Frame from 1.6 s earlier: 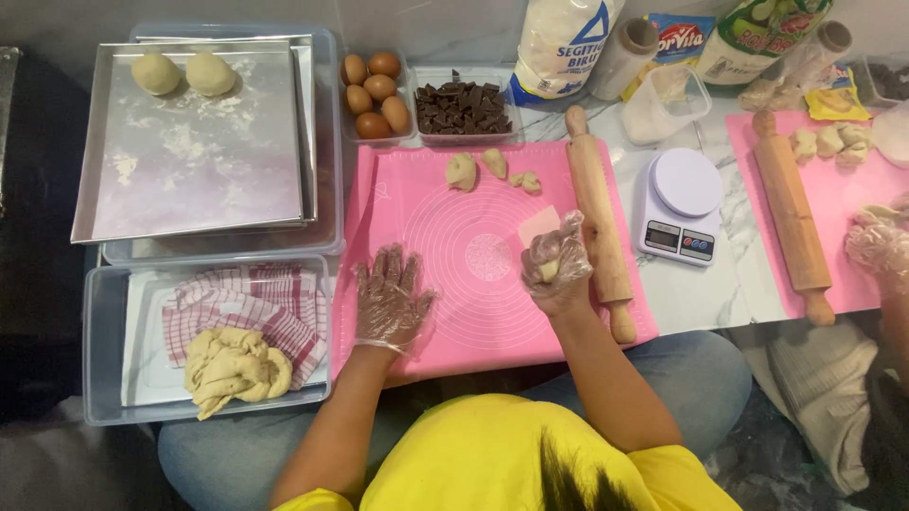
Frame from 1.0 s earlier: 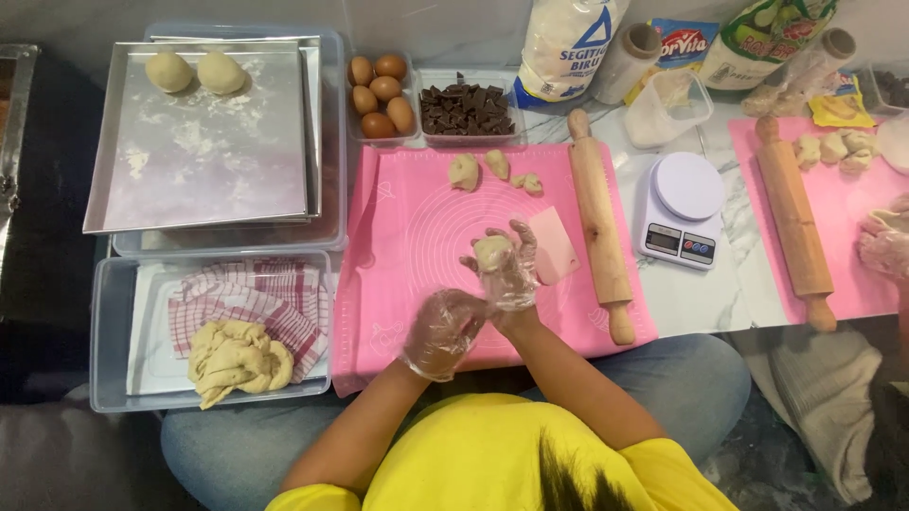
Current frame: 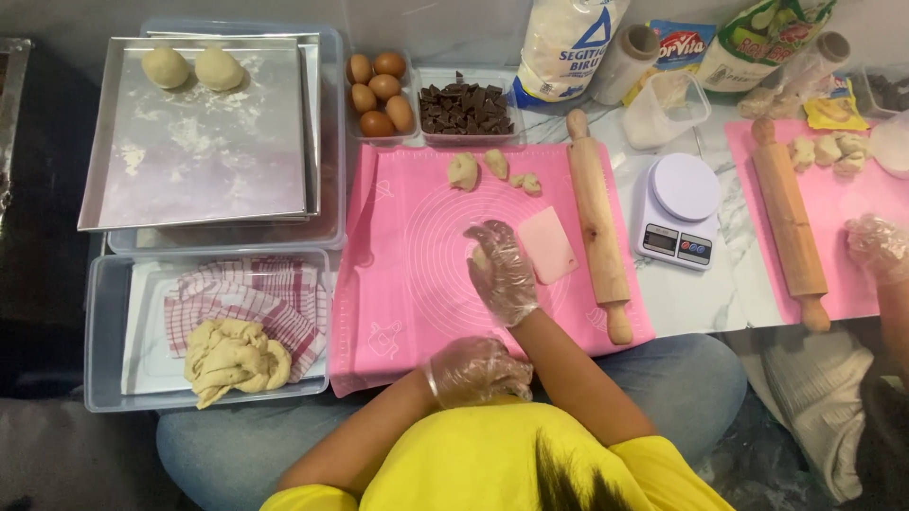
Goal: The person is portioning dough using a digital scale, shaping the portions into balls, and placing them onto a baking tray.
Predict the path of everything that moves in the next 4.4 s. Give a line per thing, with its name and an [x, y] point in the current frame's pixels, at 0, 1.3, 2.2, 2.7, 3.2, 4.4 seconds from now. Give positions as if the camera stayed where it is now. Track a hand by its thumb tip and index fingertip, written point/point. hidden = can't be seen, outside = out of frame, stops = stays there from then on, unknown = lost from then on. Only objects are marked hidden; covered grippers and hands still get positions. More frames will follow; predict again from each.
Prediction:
small dough ball: [481, 258] [545, 274] [557, 267] [538, 242] [559, 252] [488, 280]
left hand: [525, 381]/[525, 382] [416, 284]/[411, 274] [415, 284]/[411, 274] [417, 284]/[412, 274] [416, 283]/[412, 275] [509, 323]/[504, 318]
right hand: [476, 255]/[467, 240] [561, 226]/[555, 255] [588, 214]/[565, 251] [556, 224]/[543, 224] [585, 215]/[559, 228] [533, 256]/[576, 204]

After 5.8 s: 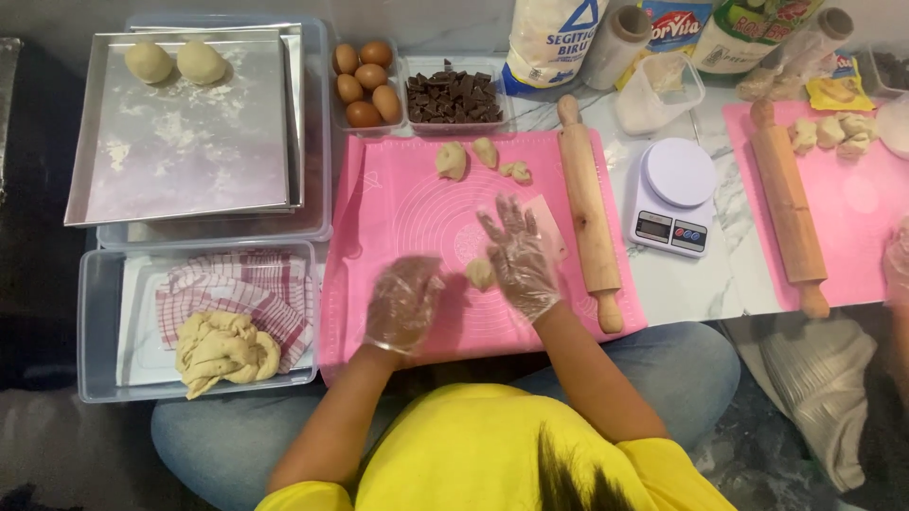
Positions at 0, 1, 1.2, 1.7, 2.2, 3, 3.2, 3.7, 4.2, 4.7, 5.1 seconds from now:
small dough ball: [480, 273] hidden hidden hidden hidden hidden [470, 255] hidden hidden hidden hidden
left hand: [447, 292]/[448, 277] [415, 272]/[393, 242] stops
right hand: [481, 239]/[482, 202] [434, 298]/[439, 252] [443, 254]/[457, 209] [458, 240]/[477, 198] [459, 251]/[479, 205] [412, 272]/[414, 224] [456, 258]/[456, 213] [425, 269]/[421, 221] [409, 254]/[402, 215] [410, 292]/[406, 257] [445, 318]/[436, 283]

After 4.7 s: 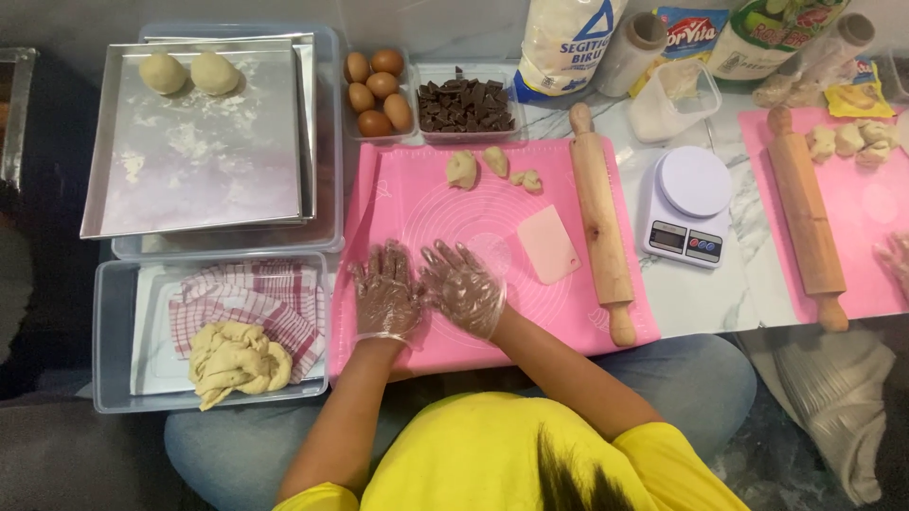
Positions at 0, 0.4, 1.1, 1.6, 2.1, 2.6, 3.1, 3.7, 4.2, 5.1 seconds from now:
right hand: [421, 302]/[417, 267] [456, 329]/[447, 294] [466, 282]/[468, 243] [462, 281]/[477, 235] [454, 290]/[470, 240] [451, 299]/[465, 250] [449, 305]/[459, 253] [461, 295]/[473, 244] [448, 306]/[456, 253] [490, 242]/[493, 208]

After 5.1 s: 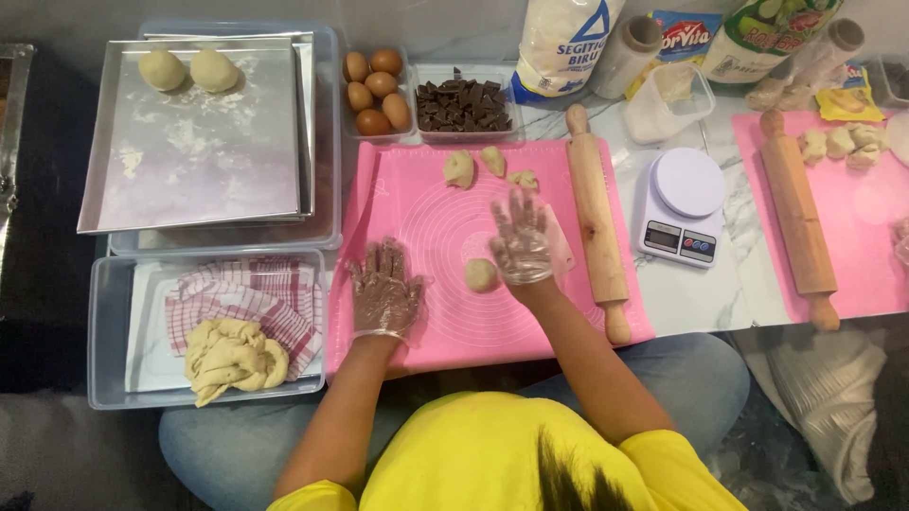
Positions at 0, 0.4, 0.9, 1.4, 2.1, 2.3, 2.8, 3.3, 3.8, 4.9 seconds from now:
small dough ball: [481, 274] hidden hidden hidden [477, 267] [476, 266] [474, 264] [469, 272] [464, 281] [477, 255]
right hand: [487, 240]/[490, 206] [451, 299]/[451, 256] [444, 303]/[448, 254] [428, 300]/[436, 250] [461, 277]/[475, 229] [443, 260]/[459, 216] [461, 239]/[468, 203] [410, 318]/[406, 272] [469, 267]/[472, 220] [459, 277]/[463, 255]

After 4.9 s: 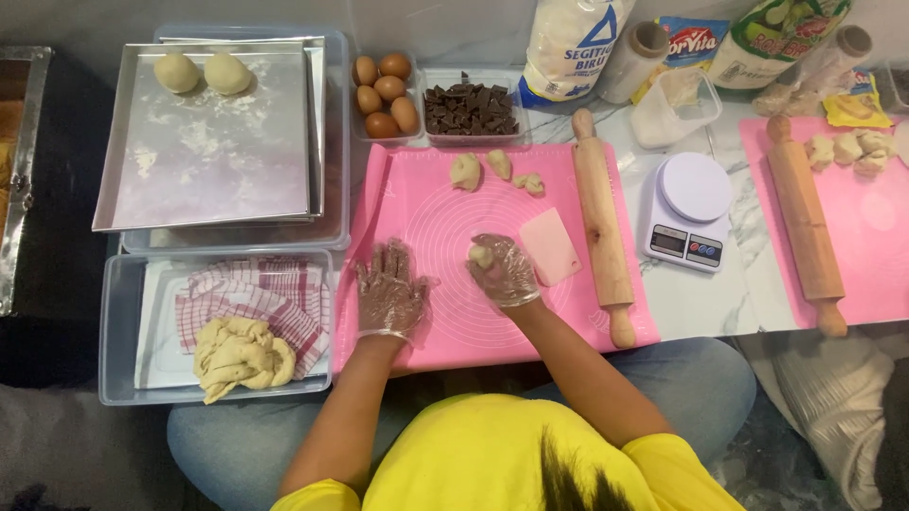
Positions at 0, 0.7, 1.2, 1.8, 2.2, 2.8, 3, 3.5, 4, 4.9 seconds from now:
right hand: [463, 278]/[467, 256] [448, 256]/[452, 220] [457, 260]/[467, 216] [459, 253]/[482, 209] [443, 301]/[458, 243] [460, 287]/[477, 234] [441, 268]/[457, 218] [469, 242]/[469, 212] [471, 261]/[479, 225] [440, 291]/[446, 248]

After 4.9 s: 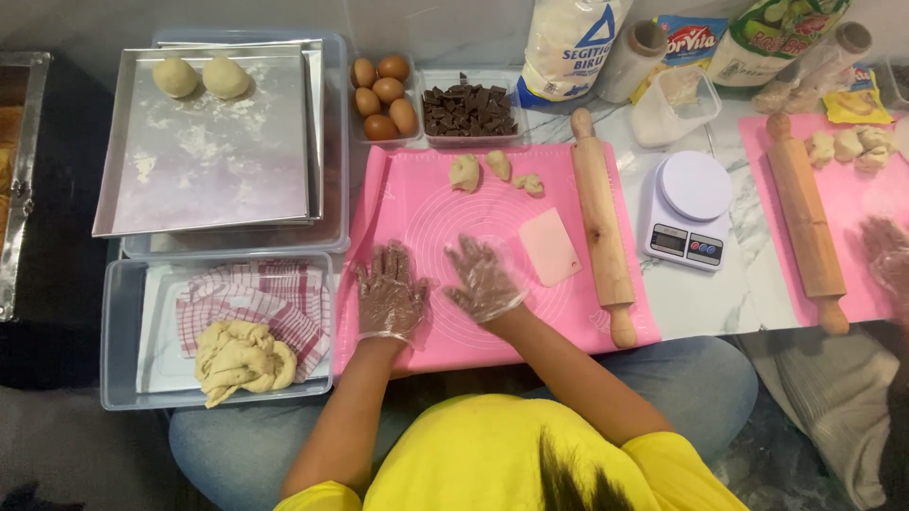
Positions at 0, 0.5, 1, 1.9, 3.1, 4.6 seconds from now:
small dough ball: hidden [478, 252] hidden hidden [475, 273] [475, 273]
right hand: [441, 292]/[447, 250] [460, 236]/[459, 228] [446, 257]/[434, 240] [441, 264]/[458, 216] [518, 224]/[517, 218] [579, 220]/[625, 184]

